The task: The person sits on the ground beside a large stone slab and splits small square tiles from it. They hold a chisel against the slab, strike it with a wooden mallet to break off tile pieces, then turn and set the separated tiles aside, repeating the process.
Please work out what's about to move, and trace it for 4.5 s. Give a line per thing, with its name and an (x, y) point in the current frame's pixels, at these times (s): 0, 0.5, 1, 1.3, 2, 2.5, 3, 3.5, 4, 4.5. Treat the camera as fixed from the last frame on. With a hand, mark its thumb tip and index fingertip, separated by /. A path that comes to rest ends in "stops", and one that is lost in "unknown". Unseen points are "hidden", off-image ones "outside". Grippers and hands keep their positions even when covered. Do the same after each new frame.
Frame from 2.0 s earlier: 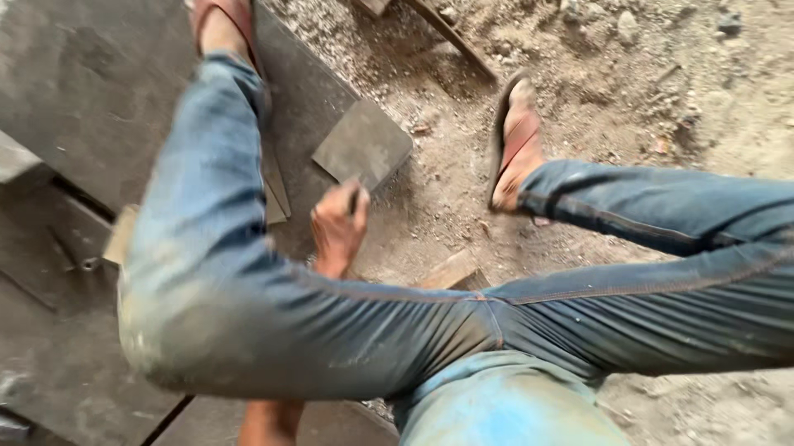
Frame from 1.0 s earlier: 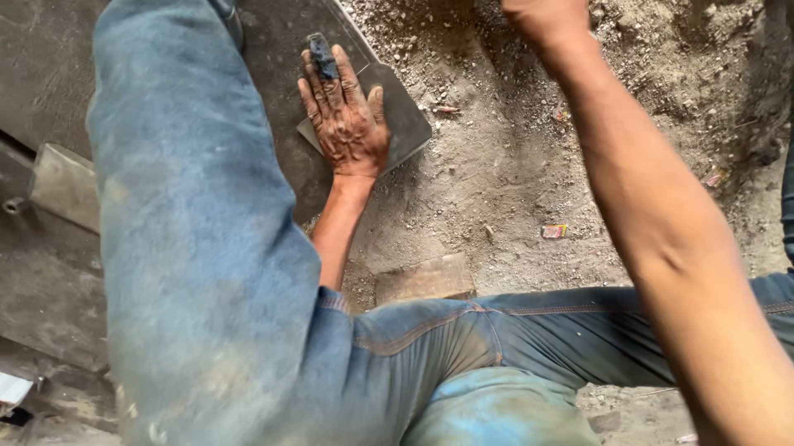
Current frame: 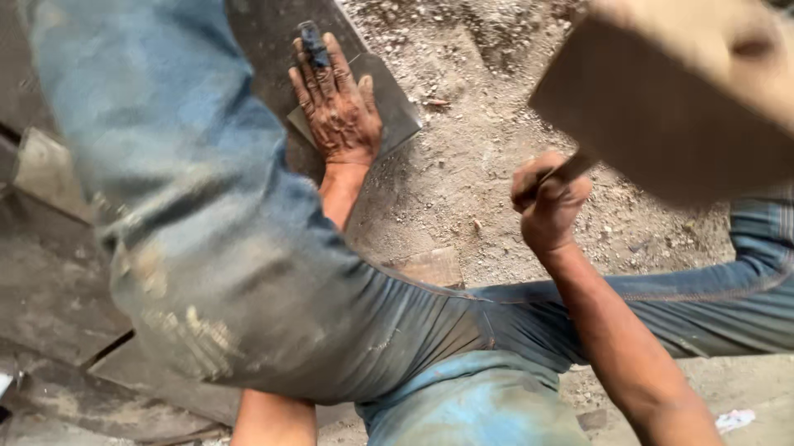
wooden mallet: (658, 105) (479, 70) (598, 84) (580, 47) (445, 11) (444, 66) (447, 70) (536, 49) stops
stack of square metal sheets: (362, 109) (363, 110) (365, 112) (363, 115) (358, 113) (354, 118) (354, 117) (363, 96) (383, 103) (349, 94)
left hand: (365, 75)/(323, 37) (368, 71)/(328, 32) (368, 71)/(330, 31) (368, 75)/(330, 34) (362, 76)/(323, 34) (353, 78)/(314, 38) (357, 74)/(316, 33) (370, 41)/outside (365, 80)/(319, 37) (332, 140)/(332, 137)
right hand: (529, 173)/(512, 189) (500, 160)/(502, 175) (509, 152)/(501, 170) (504, 140)/(493, 156) (474, 127)/(476, 153) (470, 150)/(471, 169) (466, 148)/(478, 172) (418, 96)/(423, 62) (406, 115)/(407, 104) (374, 139)/(379, 139)

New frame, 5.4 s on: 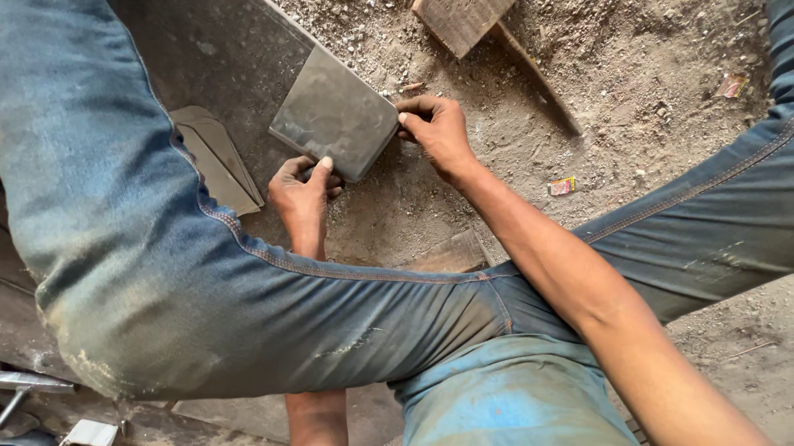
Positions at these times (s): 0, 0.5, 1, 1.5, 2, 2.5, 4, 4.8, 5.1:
left hand: (325, 160)/(320, 158) (294, 159)/(271, 146) (284, 140)/(266, 122) (286, 137)/(271, 122) (284, 141)/(270, 126) (285, 141)/(270, 125) (287, 144)/(272, 130) (312, 137)/(284, 114) (366, 139)/(312, 93)
right hand: (400, 115)/(392, 109) (400, 122)/(397, 115) (394, 120)/(391, 113) (399, 129)/(399, 120) (397, 129)/(397, 122) (400, 129)/(398, 122) (403, 133)/(401, 126) (394, 120)/(392, 114) (389, 114)/(387, 108)

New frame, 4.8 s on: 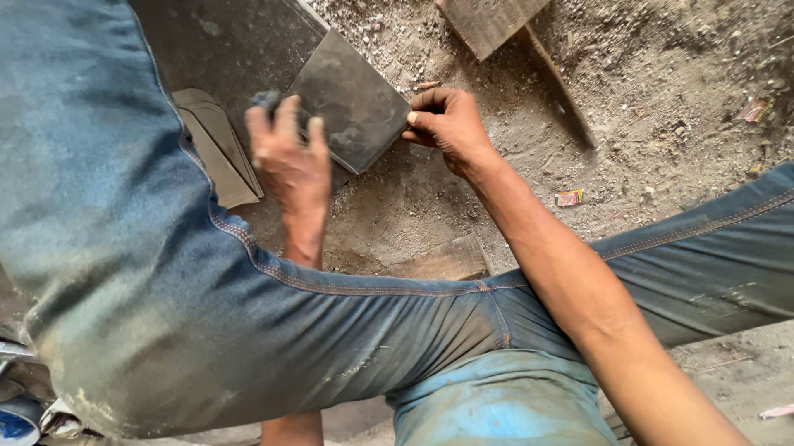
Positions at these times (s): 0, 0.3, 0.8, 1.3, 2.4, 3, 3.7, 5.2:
wooden mallet: (499, 17) (499, 17) (499, 17) (469, 51) (638, 48) outside outside (440, 36)
stack of square metal sheets: (347, 102) (345, 95) (347, 93) (350, 85) (352, 97) (353, 98) (352, 101) (343, 104)
left hand: (319, 123)/(292, 97) (376, 131)/(323, 77) (377, 127)/(325, 74) (381, 117)/(319, 55) (383, 125)/(325, 69) (383, 124)/(326, 70) (380, 128)/(325, 73) (369, 131)/(315, 75)
right hand: (406, 113)/(405, 107) (402, 107)/(401, 100) (533, 57)/(556, 46) (490, 117)/(497, 138) (501, 119)/(496, 149) (466, 81)/(467, 123) (449, 58)/(452, 106) (461, 124)/(478, 154)

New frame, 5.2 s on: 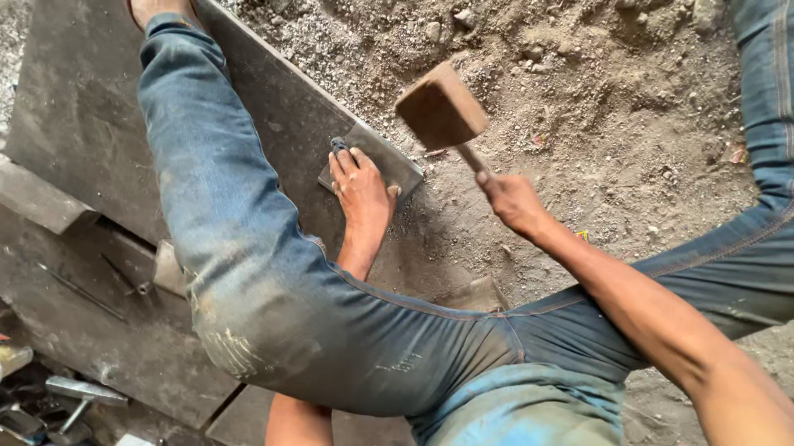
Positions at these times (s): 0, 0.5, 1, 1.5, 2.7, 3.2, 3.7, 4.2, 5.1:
wooden mallet: (445, 115) (452, 120) (486, 65) (474, 45) (452, 101) (403, 99) (384, 106) (365, 105) (416, 104)
stack of square metal sheets: (373, 170) (375, 168) (389, 156) (356, 157) (366, 158) (368, 155) (368, 155) (369, 158) (366, 152)
left hand: (395, 190)/(351, 149) (399, 186)/(355, 146) (381, 156)/(343, 135) (344, 183)/(341, 181) (409, 175)/(329, 145) (410, 175)/(332, 145) (411, 174)/(335, 143) (413, 172)/(338, 143) (397, 185)/(329, 134)
right hand: (474, 180)/(493, 205) (480, 173)/(501, 201) (513, 122)/(532, 161) (503, 100)/(529, 141) (468, 155)/(501, 171) (459, 155)/(496, 168) (449, 151)/(482, 161) (429, 145)/(468, 161) (473, 163)/(502, 178)

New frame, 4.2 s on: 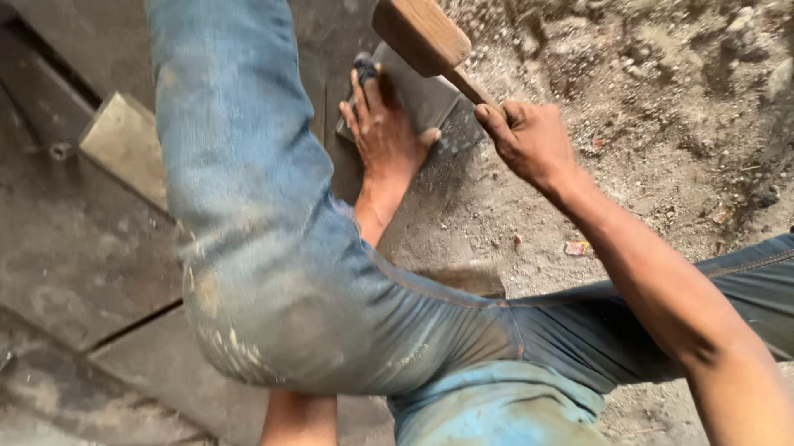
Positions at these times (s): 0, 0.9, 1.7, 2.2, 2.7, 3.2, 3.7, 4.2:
wooden mallet: (427, 37) (486, 71) (530, 70) (505, 100) (471, 45) (441, 20) (478, 48) (521, 38)
stack of square metal sheets: (401, 99) (408, 102) (390, 81) (388, 81) (388, 72) (390, 71) (391, 68) (388, 79)
left hand: (438, 133)/(376, 66) (414, 141)/(369, 53) (401, 141)/(405, 30) (409, 117)/(355, 19) (421, 119)/(364, 16) (422, 121)/(365, 20) (424, 113)/(370, 12) (355, 87)/(330, 47)
right hand: (480, 110)/(505, 143) (511, 146)/(524, 171) (526, 149)/(522, 186) (495, 160)/(497, 174) (481, 128)/(490, 151) (468, 109)/(484, 144) (513, 120)/(526, 141) (422, 122)/(422, 117)

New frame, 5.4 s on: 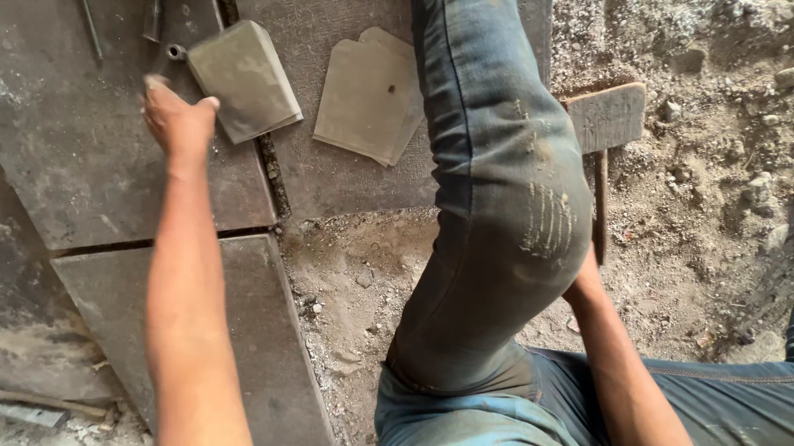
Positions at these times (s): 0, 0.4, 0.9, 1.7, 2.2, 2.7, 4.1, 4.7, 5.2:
stack of metal sheets with a dark spot: (367, 99) (335, 64) (381, 114) (422, 117) (453, 155) (424, 130) (505, 172) (493, 172) (482, 196)
left hand: (214, 89)/(178, 65) (363, 108)/(318, 76) (364, 138)/(320, 112) (393, 151)/(357, 123) (410, 148)/(404, 138) (376, 135)/(359, 109) (453, 175)/(453, 162) (465, 175)/(457, 164) (466, 183)/(455, 154)
right hand: (538, 227)/(538, 216) (550, 224)/(546, 224) (518, 226)/(514, 225) (419, 187)/(451, 153) (455, 192)/(451, 190) (436, 187)/(454, 160) (510, 178)/(522, 156) (507, 179)/(520, 157) (499, 221)/(500, 204)

